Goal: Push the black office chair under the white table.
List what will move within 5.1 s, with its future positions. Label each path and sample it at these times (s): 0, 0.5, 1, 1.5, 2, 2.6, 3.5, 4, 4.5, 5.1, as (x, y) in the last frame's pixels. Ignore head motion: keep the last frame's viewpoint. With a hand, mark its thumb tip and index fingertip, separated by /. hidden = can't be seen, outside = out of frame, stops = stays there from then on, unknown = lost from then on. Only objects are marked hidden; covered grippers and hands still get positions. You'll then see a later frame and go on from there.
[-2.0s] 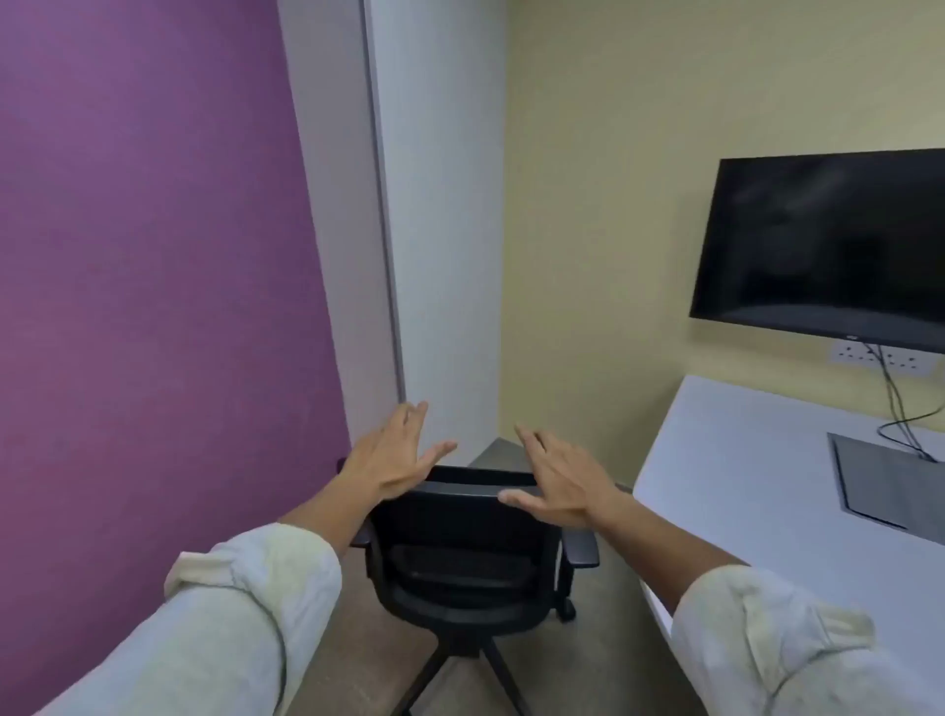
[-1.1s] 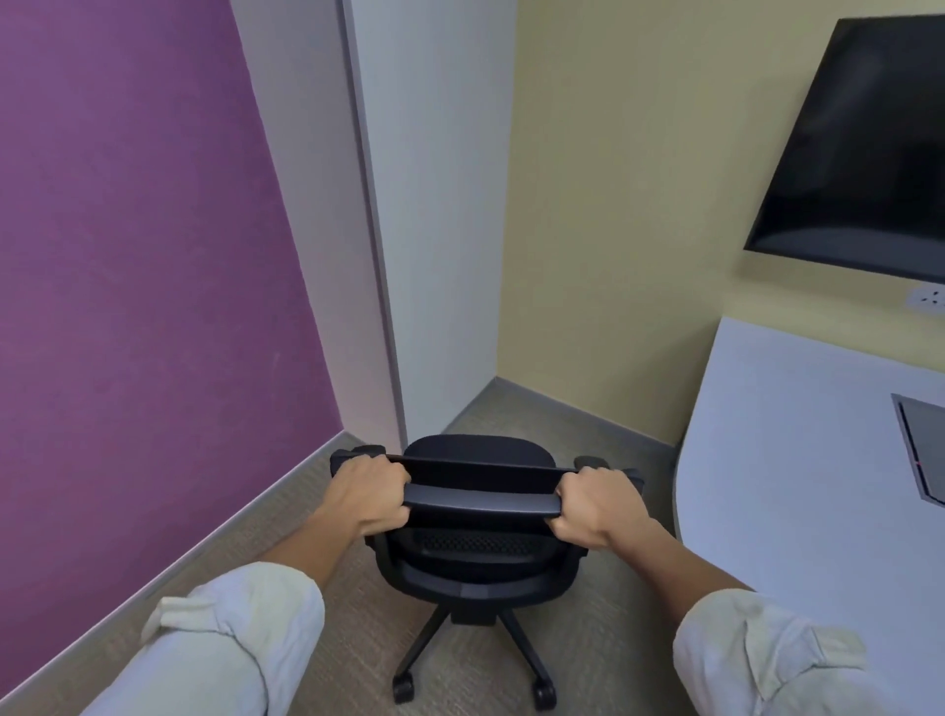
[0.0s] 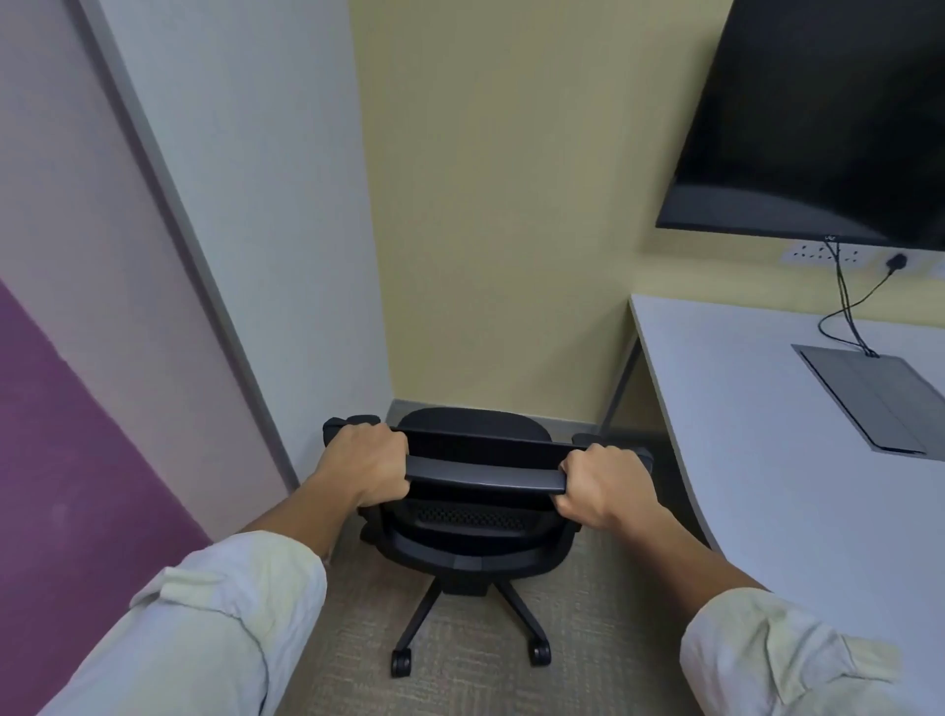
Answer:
black office chair: (470, 517) (474, 438) (466, 422) (542, 388) (579, 345) (593, 316) (590, 334) (591, 335) (615, 329) (610, 332)
left hand: (387, 475)/(386, 474) (406, 398)/(406, 397) (421, 363)/(425, 365) (494, 322)/(495, 323) (557, 288)/(558, 284) (591, 266)/(591, 262) (585, 281)/(586, 281) (582, 285)/(585, 285) (610, 278)/(610, 273) (617, 275)/(637, 274)
right hand: (559, 488)/(574, 491) (543, 442)/(554, 446) (512, 440)/(521, 446) (560, 386)/(567, 398) (595, 343)/(596, 345) (605, 303)/(602, 307) (608, 323)/(608, 325) (610, 332)/(605, 331) (631, 316)/(627, 318) (623, 321)/(650, 309)

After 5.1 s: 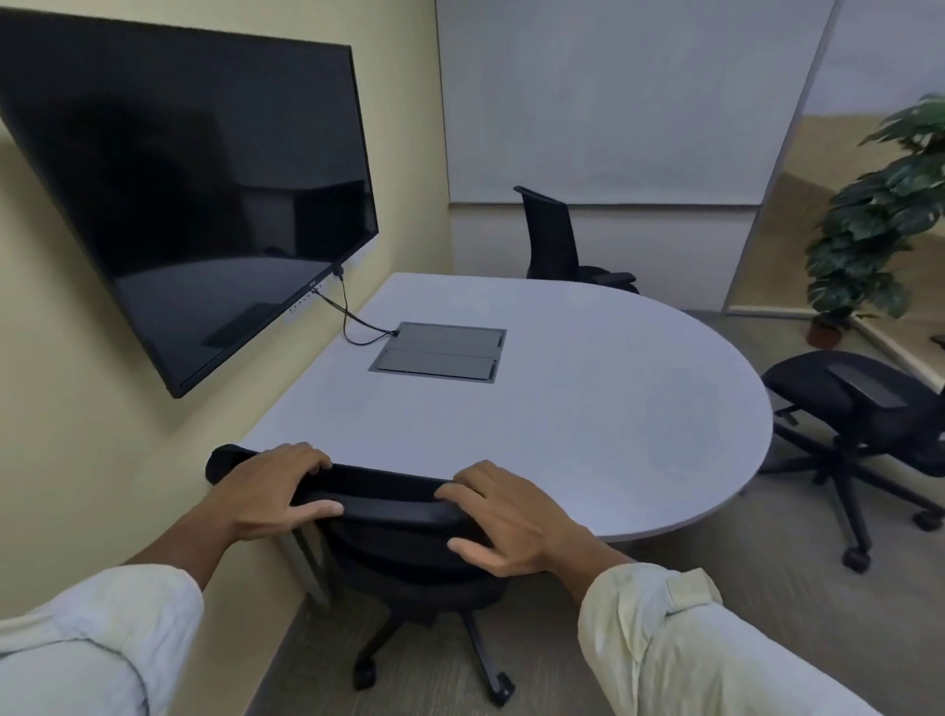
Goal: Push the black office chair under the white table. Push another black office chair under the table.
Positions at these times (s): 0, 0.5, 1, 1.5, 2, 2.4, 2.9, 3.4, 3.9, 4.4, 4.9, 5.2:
black office chair: (406, 554) (294, 563) stops
black office chair: (871, 410) (871, 410) (871, 410) (871, 410) (871, 410) (871, 410) outside outside outside outside outside outside
left hand: (339, 504)/(330, 470) (617, 458)/(569, 420) (824, 415)/(776, 378) outside/(900, 333) outside outside outside outside outside outside outside outside
right hand: (451, 534)/(445, 488) (776, 497)/(772, 437) outside outside outside outside outside outside outside outside outside outside

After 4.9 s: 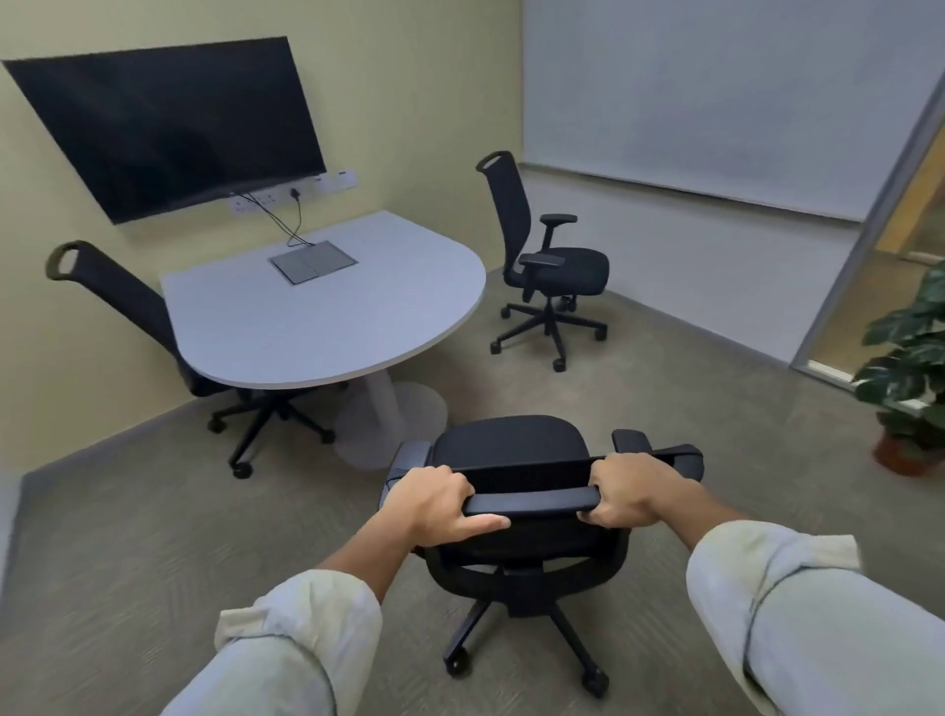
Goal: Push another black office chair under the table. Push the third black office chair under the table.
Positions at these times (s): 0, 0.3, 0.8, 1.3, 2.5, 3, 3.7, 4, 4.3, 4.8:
black office chair: (524, 528) (495, 503) (462, 453) (440, 421) (417, 337) (446, 308) hidden hidden hidden hidden
left hand: (507, 521)/(446, 513) (480, 477)/(424, 478) (448, 415)/(400, 428) (428, 391)/(385, 402) (404, 319)/(372, 333) (423, 256)/(392, 271) (460, 190)/(444, 183) (467, 165)/(452, 161) (478, 162)/(462, 158) (488, 147)/(472, 147)
right hand: (582, 512)/(611, 506) (549, 470)/(570, 460) (504, 407)/(524, 399) (477, 379)/(492, 375) (440, 309)/(456, 302) (449, 249)/(446, 245) (500, 182)/(506, 160) (500, 166)/(507, 146) (507, 158)/(513, 139) (505, 149)/(510, 135)

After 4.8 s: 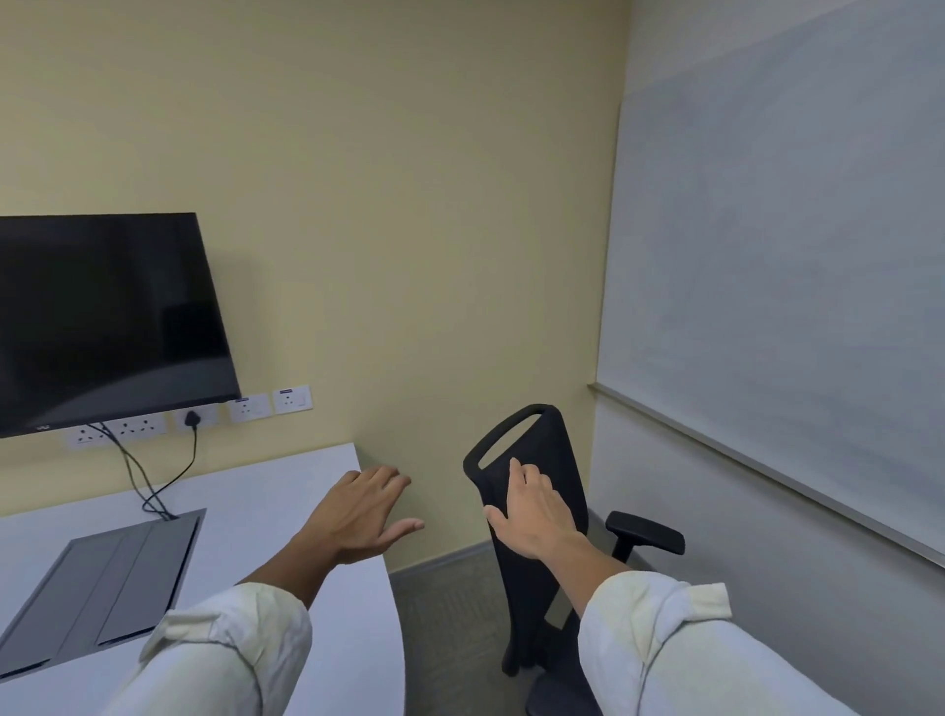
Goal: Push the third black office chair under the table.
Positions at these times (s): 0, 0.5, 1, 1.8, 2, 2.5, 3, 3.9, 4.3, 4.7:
black office chair: (546, 590) (524, 482) (532, 497) (628, 659) (649, 685) outside outside outside (698, 643) (728, 602)
left hand: (424, 515)/(402, 483) (430, 428)/(418, 417) (446, 437)/(442, 429) (523, 575)/(540, 553) (567, 607)/(568, 588) outside outside outside (644, 637)/(624, 652) (714, 608)/(704, 630)
right hand: (489, 503)/(517, 457) (464, 449)/(485, 431) (460, 468)/(489, 442) (600, 629)/(612, 623) (683, 664)/(692, 657) outside outside outside/(858, 709) (739, 594)/(754, 586) (751, 545)/(757, 537)

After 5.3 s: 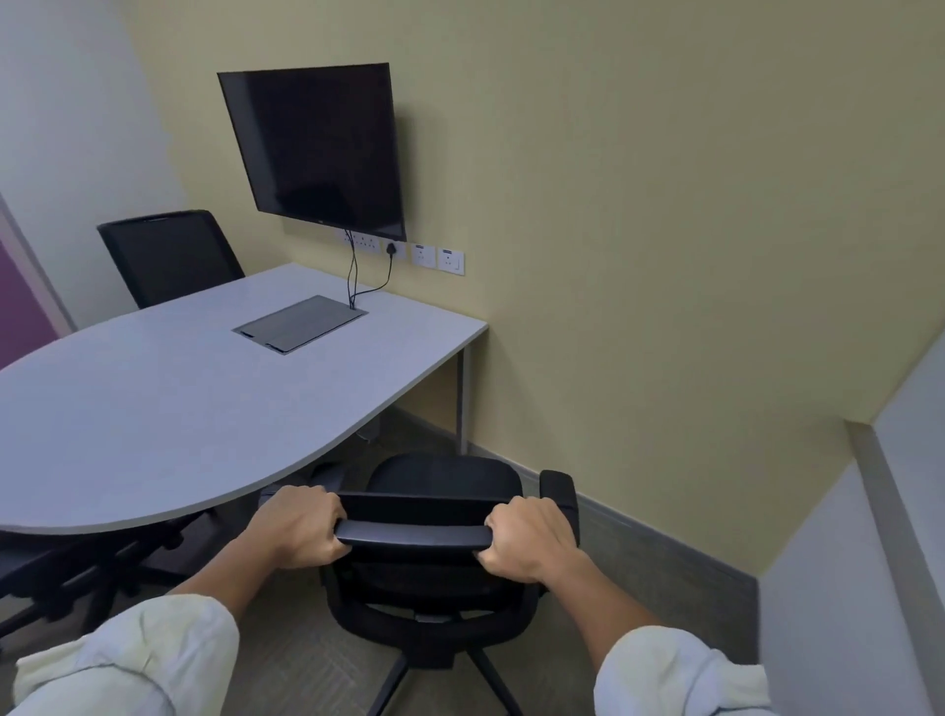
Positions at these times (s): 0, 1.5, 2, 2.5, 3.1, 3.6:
black office chair: (436, 576) (489, 384) (484, 354) (496, 349) (471, 338) (469, 340)
left hand: (342, 538)/(316, 540) (452, 377)/(438, 384) (443, 355)/(432, 361) (463, 348)/(454, 355) (446, 330)/(442, 334) (447, 329)/(437, 335)
right hand: (490, 551)/(513, 550) (520, 353)/(526, 353) (503, 333)/(510, 329) (510, 327)/(515, 323) (485, 310)/(490, 307) (488, 307)/(489, 305)

